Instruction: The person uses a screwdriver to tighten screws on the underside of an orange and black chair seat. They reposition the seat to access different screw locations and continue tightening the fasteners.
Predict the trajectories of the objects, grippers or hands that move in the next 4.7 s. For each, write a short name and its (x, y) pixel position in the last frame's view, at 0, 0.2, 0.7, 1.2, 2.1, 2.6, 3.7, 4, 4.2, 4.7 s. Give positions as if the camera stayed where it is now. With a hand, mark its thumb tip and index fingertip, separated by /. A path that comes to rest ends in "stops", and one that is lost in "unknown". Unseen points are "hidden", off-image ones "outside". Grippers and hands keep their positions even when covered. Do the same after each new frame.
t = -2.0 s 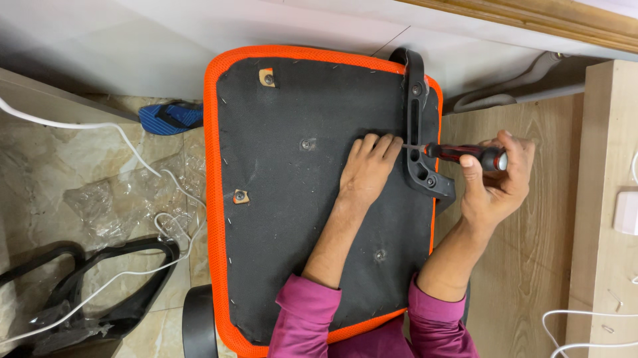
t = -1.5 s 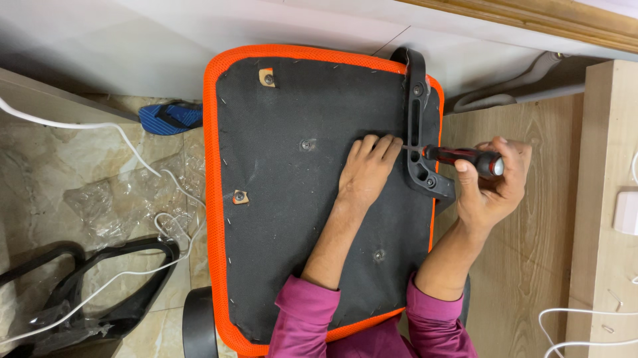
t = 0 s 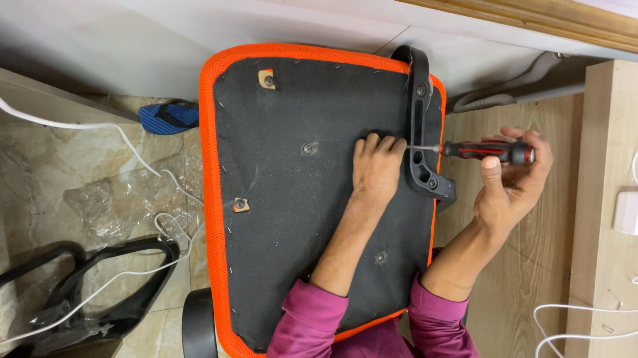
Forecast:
right hand: (486, 155)/(531, 135) (480, 149)/(526, 131) (499, 140)/(534, 126) (494, 148)/(531, 127) (499, 149)/(526, 127) (506, 161)/(527, 129) (495, 150)/(530, 130) (495, 161)/(527, 133) (490, 150)/(534, 130) (499, 147)/(534, 126)

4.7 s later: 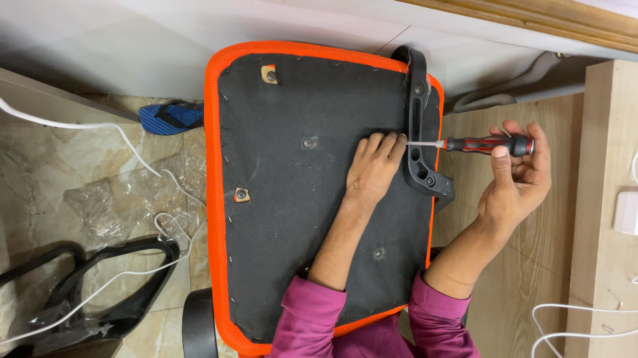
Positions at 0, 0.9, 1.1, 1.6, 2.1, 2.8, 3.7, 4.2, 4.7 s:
right hand: (496, 147)/(531, 126) (491, 156)/(539, 130) (486, 159)/(526, 130) (473, 158)/(524, 137) (483, 152)/(517, 138) (481, 152)/(529, 137) (482, 160)/(532, 133) (482, 152)/(539, 136) (487, 152)/(532, 132)

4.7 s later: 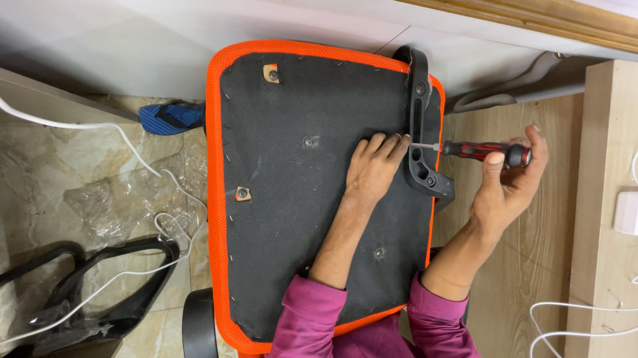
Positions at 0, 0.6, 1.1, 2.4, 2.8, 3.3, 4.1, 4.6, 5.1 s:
right hand: (486, 151)/(531, 131) (487, 153)/(529, 135) (476, 159)/(532, 135) (498, 162)/(538, 130) (484, 158)/(545, 135) (484, 156)/(527, 135) (485, 153)/(538, 135) (479, 155)/(536, 134) (475, 149)/(532, 133)

